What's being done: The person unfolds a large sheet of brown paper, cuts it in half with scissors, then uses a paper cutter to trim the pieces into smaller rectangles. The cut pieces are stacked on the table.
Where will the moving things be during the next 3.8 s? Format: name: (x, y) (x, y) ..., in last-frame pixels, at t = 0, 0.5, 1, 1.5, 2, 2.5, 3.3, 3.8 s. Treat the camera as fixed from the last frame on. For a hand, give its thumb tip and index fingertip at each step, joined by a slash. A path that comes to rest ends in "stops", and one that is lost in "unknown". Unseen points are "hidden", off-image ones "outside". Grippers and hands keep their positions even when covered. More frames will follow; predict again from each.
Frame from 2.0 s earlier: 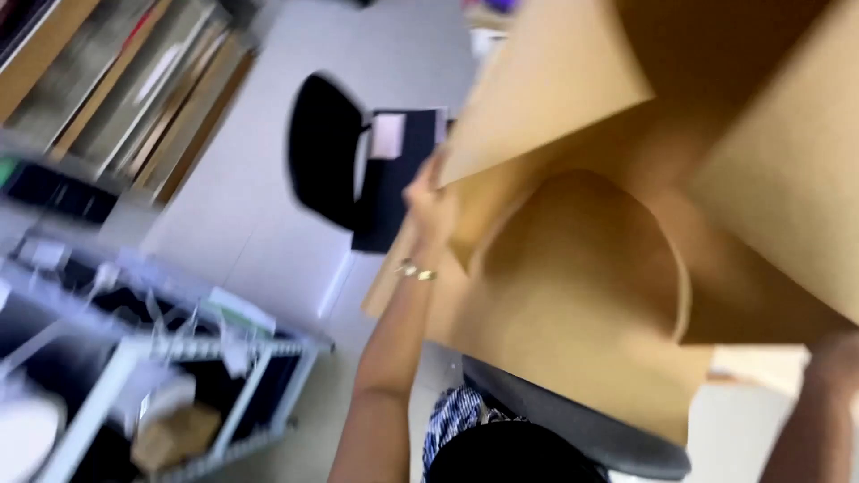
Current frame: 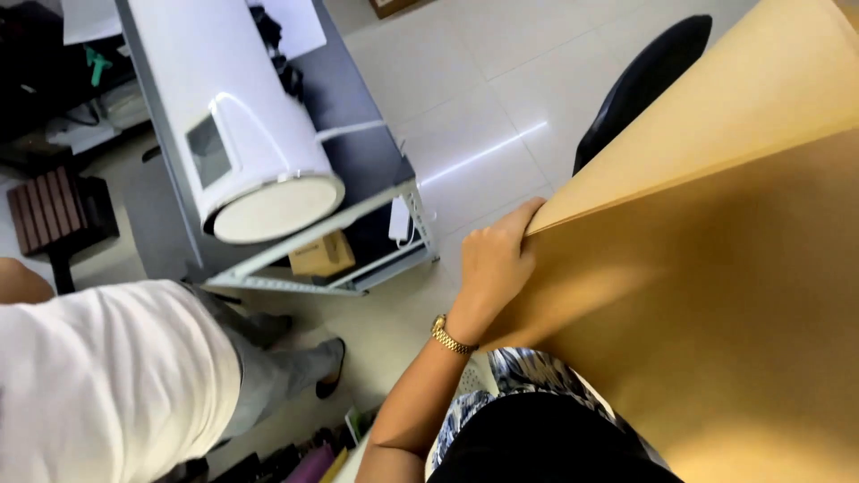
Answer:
large brown paper sheet: (711, 268) outside outside outside outside outside outside outside
left hand: (521, 234)/(542, 201) outside outside outside outside outside outside outside

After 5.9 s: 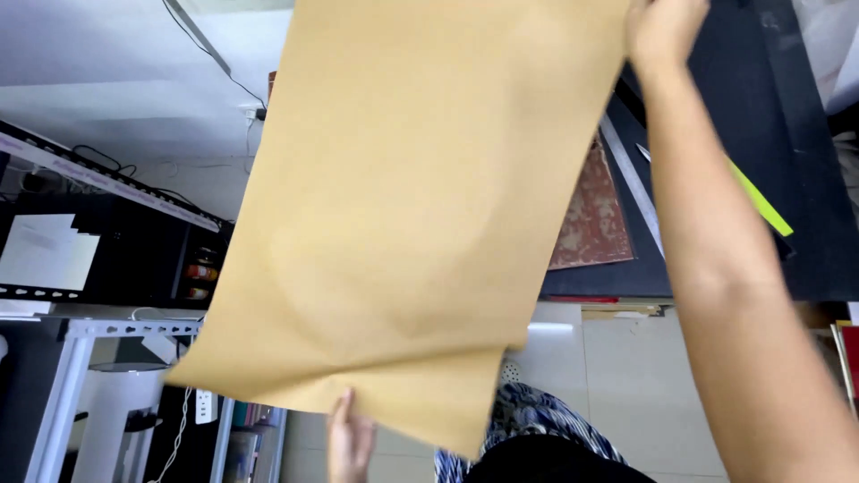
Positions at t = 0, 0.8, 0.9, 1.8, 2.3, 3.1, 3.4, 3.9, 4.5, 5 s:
large brown paper sheet: (409, 201) (443, 229) (444, 223) (440, 263) (438, 277) (438, 280) (440, 282) (446, 279) stops
black-handled scissors: (647, 157) (647, 157) (668, 212) outside outside outside outside (589, 467) (591, 467) (591, 458)
left hand: (351, 396)/(351, 393) (510, 408)/(510, 398) (513, 408)/(514, 401) (534, 416)/(535, 416) (537, 420)/(527, 411) (539, 416)/(527, 408) (539, 416)/(529, 410) (545, 421)/(535, 416) (553, 425)/(542, 419) (558, 430)/(549, 423)
right hand: (654, 47)/(648, 47) (676, 214)/(694, 210) (671, 206)/(687, 202) outside outside outside outside (568, 455)/(566, 477) (572, 447)/(568, 467) (570, 430)/(567, 450)

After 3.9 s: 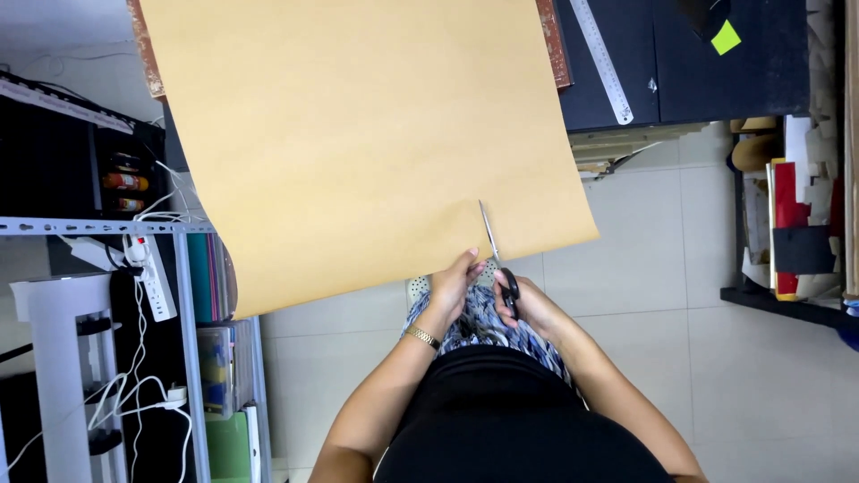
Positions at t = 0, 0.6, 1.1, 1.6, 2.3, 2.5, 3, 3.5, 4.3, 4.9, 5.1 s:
large brown paper sheet: (365, 121) (369, 121) (359, 112) (358, 97) (347, 77) (345, 61) (346, 44) (343, 68) (336, 131) (334, 94) (334, 94)
black-handled scissors: (499, 264) (497, 268) (496, 266) (493, 252) (483, 233) (479, 237) (473, 234) (461, 211) (467, 213) (461, 170) (450, 145)
left hand: (477, 252)/(470, 252) (484, 254)/(476, 253) (487, 255)/(481, 253) (487, 251)/(484, 250) (443, 253)/(446, 253) (432, 257)/(425, 251) (421, 245)/(428, 238) (401, 233)/(410, 234) (419, 303)/(422, 328) (411, 283)/(420, 288) (417, 283)/(420, 289)
right hand: (493, 271)/(493, 292) (497, 263)/(495, 283) (493, 248)/(492, 268) (486, 234)/(487, 253) (476, 218)/(481, 234) (477, 223)/(479, 239) (476, 241)/(484, 251) (480, 241)/(481, 250) (485, 230)/(476, 253) (463, 197)/(472, 222) (460, 177)/(467, 205)

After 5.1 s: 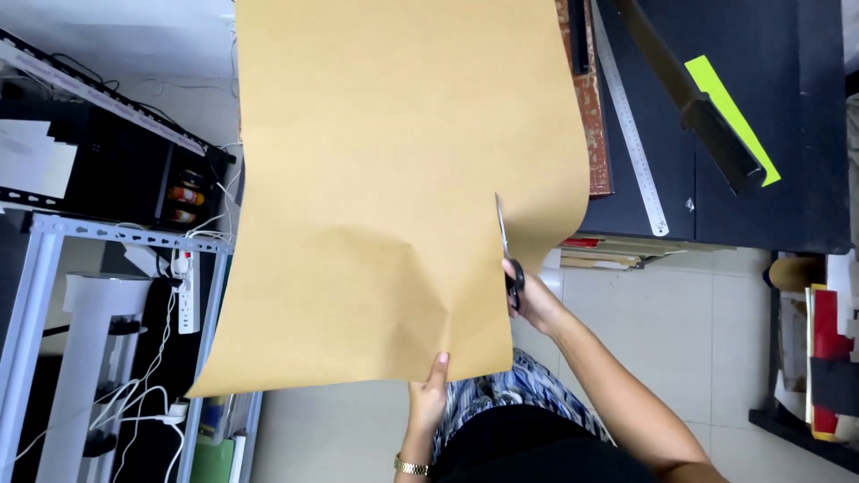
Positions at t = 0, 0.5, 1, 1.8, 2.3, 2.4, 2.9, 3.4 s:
large brown paper sheet: (400, 168) (389, 154) (388, 144) (378, 133) (376, 128) (375, 123) (376, 137) (380, 139)
black-handled scissors: (507, 255) (495, 230) (485, 208) (478, 171) (470, 152) (469, 146) (471, 131) (475, 115)
left hand: (442, 352)/(443, 358) (434, 345)/(436, 358) (426, 338)/(425, 330) (420, 344)/(424, 338) (408, 340)/(410, 326) (406, 343)/(406, 326) (402, 345)/(398, 330) (415, 342)/(408, 332)
right hand: (501, 262)/(503, 288) (491, 236)/(499, 265) (476, 214)/(484, 237) (471, 175)/(476, 202) (462, 155)/(471, 184) (462, 147)/(465, 173) (464, 133)/(471, 162) (464, 117)/(468, 135)

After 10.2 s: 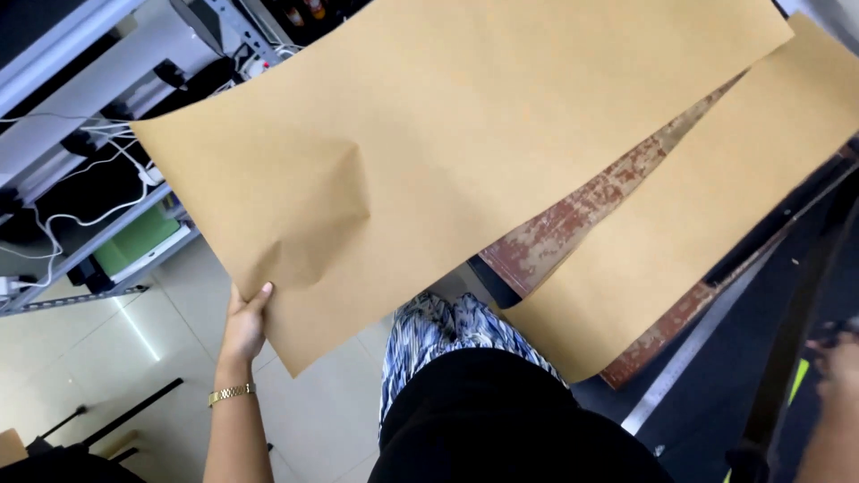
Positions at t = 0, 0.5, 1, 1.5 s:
large brown paper sheet: (429, 134) (406, 142) (455, 131) (474, 131)
narrow brown paper strip: (691, 201) (691, 201) (691, 201) (660, 242)
black-handled scissors: (808, 232) (786, 356) stops
left hand: (268, 287)/(255, 263) (263, 275)/(243, 244) (344, 266)/(321, 233) (376, 276)/(381, 265)

